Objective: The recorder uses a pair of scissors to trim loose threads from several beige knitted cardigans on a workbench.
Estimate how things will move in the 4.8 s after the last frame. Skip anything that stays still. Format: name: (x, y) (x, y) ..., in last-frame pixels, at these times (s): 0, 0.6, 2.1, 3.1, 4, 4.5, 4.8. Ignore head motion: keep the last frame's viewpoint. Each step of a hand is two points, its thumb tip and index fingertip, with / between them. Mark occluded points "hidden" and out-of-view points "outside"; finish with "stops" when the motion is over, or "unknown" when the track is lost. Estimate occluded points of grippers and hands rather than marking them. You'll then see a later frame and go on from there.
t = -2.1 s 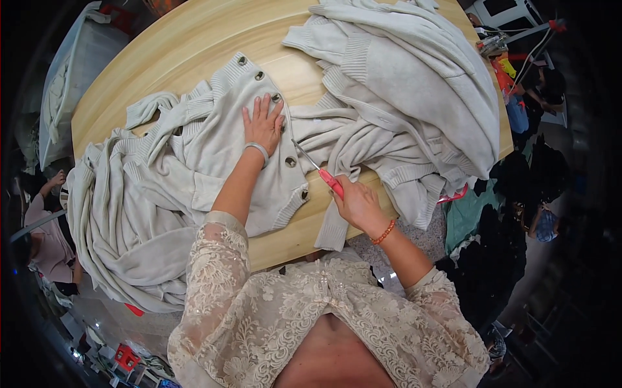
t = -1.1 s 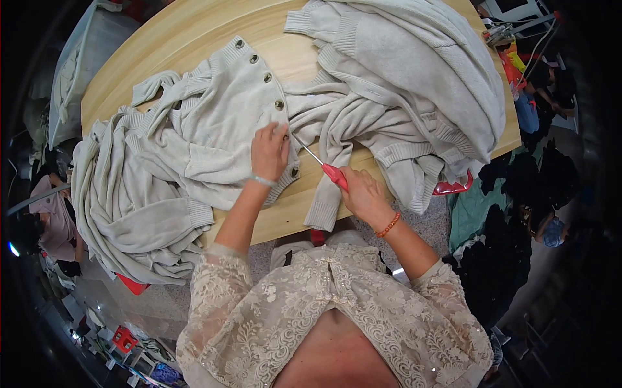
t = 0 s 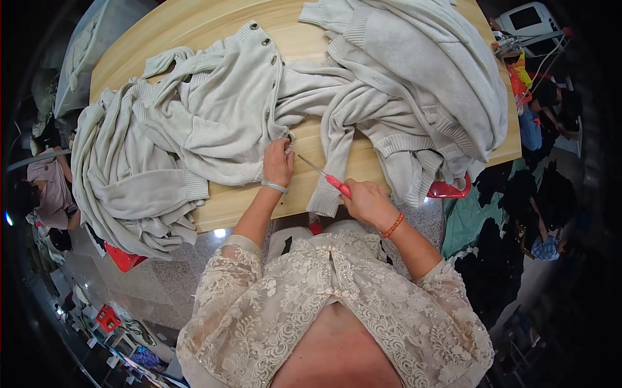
red-handled tool with long metal tip: (335, 183) (344, 167) (222, 92) (277, 109) (489, 171) (488, 151) (354, 133)
beige knitted cardigan: (225, 116) (232, 114) (180, 173) (74, 281) (119, 156) stops
beige knitted cardigan: (432, 68) (432, 68) (432, 68) (432, 68) (432, 68) (451, 66) (350, 42)
left hand: (291, 152)/(289, 143) (296, 153)/(290, 149) (158, 231)/(150, 213) unknown
right hand: (345, 195)/(351, 192) (345, 181)/(355, 176) (224, 143)/(219, 148) (274, 131)/(285, 136) (463, 163)/(474, 168) (475, 155)/(481, 152) (369, 153)/(377, 139)

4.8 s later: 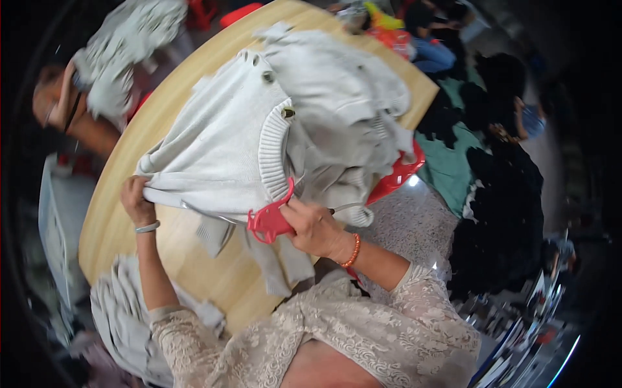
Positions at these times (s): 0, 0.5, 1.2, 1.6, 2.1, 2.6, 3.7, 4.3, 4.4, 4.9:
red-handled tool with long metal tip: (266, 222) (276, 263) (267, 246) (279, 224) (258, 222) (275, 241) (209, 223) (224, 222) (219, 222) (178, 211)
beige knitted cardigan: (228, 150) (210, 238) (197, 240) (190, 240) (189, 242) (187, 245) (190, 248) (201, 251) stops
left hand: (147, 187)/(146, 182) (192, 267)/(183, 259) (220, 241)/(216, 245) (225, 221)/(211, 211) (232, 223)/(222, 211) (237, 240)/(229, 227) (208, 225)/(200, 221) (180, 222)/(175, 218) (169, 215)/(160, 212) (172, 214)/(165, 208)
right hand: (288, 226)/(284, 214) (288, 269)/(289, 263) (279, 252)/(275, 244) (289, 234)/(285, 221) (266, 227)/(267, 218) (282, 246)/(281, 236) (217, 228)/(220, 220) (229, 228)/(230, 219) (225, 229)/(225, 219) (183, 217)/(188, 210)

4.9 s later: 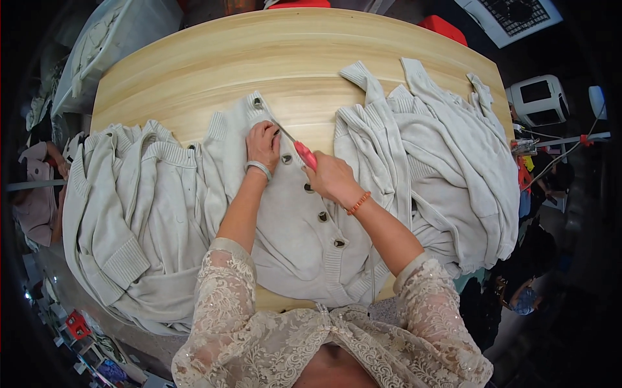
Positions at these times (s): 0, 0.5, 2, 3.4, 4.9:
red-handled tool with long metal tip: (304, 154) (351, 215) (405, 241) (311, 272) (322, 279)
beige knitted cardigan: (290, 213) (298, 218) (278, 196) (289, 191) (291, 189)
left hand: (277, 137)/(277, 126) (287, 135)/(278, 114) (399, 170)/(379, 150) (222, 159)/(218, 148) (280, 248)/(276, 231)
right hand: (306, 168)/(316, 165) (353, 228)/(359, 226) (391, 251)/(403, 245) (323, 282)/(320, 269) (330, 286)/(333, 279)

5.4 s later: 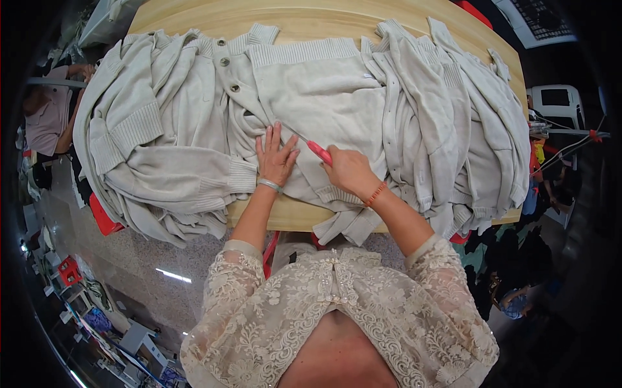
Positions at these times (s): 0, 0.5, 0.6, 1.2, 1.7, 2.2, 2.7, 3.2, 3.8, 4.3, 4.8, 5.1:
red-handled tool with long metal tip: (318, 151) (358, 206) (364, 219) (381, 228) (377, 220) (344, 196) (382, 187) (387, 145) (400, 146) (433, 191) (329, 190) (301, 198)
beige knitted cardigan: (311, 107) (311, 107) (311, 107) (311, 107) (314, 121) (314, 114) (319, 114) (76, 262) (161, 116) stops
beige knitted cardigan: hidden hidden hidden hidden hidden hidden hidden (395, 105) (395, 105) (400, 131) (348, 135) (324, 134)
left hand: (296, 152)/(298, 134) (323, 191)/(318, 166) (324, 199)/(318, 176) (322, 203)/(321, 181) (323, 207)/(325, 192) (311, 189)/(316, 172) (362, 196)/(364, 170) unknown
right hand: (324, 163)/(333, 156) (363, 220)/(369, 212) (369, 230)/(375, 222) (384, 242)/(386, 233) (386, 230)/(387, 224) (350, 206)/(355, 193) (369, 201)/(367, 181) (378, 153)/(375, 147) (395, 153)/(403, 159) (414, 198)/(432, 194) (333, 213)/(338, 204) (311, 227)/(318, 218)

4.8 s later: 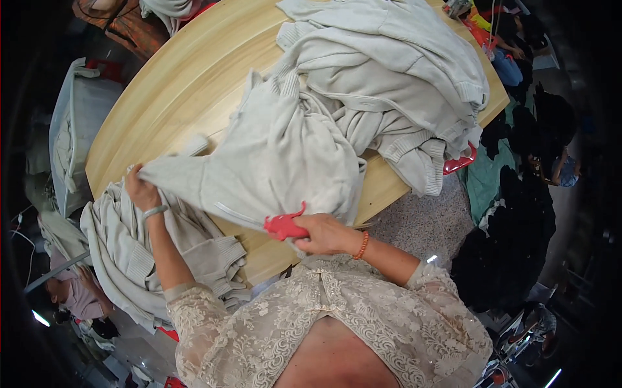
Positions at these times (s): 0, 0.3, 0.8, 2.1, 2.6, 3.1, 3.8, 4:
red-handled tool with long metal tip: (284, 226) (256, 252) (372, 198) (354, 215) (361, 222) (348, 191) (340, 179) (327, 171)
beige knitted cardigan: (282, 165) (250, 189) (292, 164) (287, 154) (305, 155) stops
left hand: (141, 176)/(139, 165) (101, 163)/(88, 158) (230, 170)/(211, 161) (222, 113)/(220, 104) (239, 132)/(237, 130) (308, 168)/(292, 144) stops
right hand: (298, 242)/(301, 231) (275, 269)/(281, 257) (364, 212)/(367, 199) (342, 220)/(346, 215) (374, 227)/(376, 216) (359, 197)/(359, 188) (347, 189)/(352, 178) (335, 182)/(341, 171)

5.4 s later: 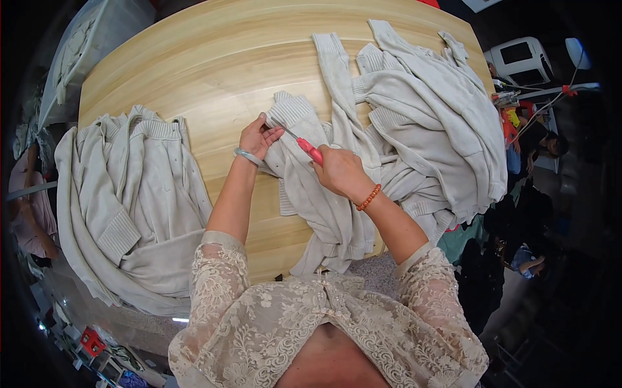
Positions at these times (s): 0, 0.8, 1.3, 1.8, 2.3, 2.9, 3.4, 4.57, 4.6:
red-handled tool with long metal tip: (309, 150) (352, 211) (369, 247) (385, 266) (392, 263) (388, 265) (376, 269) (365, 263) (365, 263)
beige knitted cardigan: (321, 175) (329, 173) (329, 173) (328, 188) (327, 189) (323, 178) (319, 173) (307, 164) (307, 164)
left hand: (263, 113)/(271, 117) (313, 189)/(310, 163) (329, 246)/(336, 229) (338, 235)/(342, 229) (339, 240)/(322, 222) (327, 234)/(322, 227) (317, 229)/(316, 222) (311, 222)/(310, 216) (311, 222)/(309, 216)
right hand: (314, 165)/(325, 160) (360, 225)/(365, 220) (375, 256)/(378, 247) (394, 275)/(395, 267) (399, 270)/(399, 261) (395, 273)/(396, 264) (383, 276)/(386, 271) (375, 270)/(375, 263) (375, 270)/(375, 263)

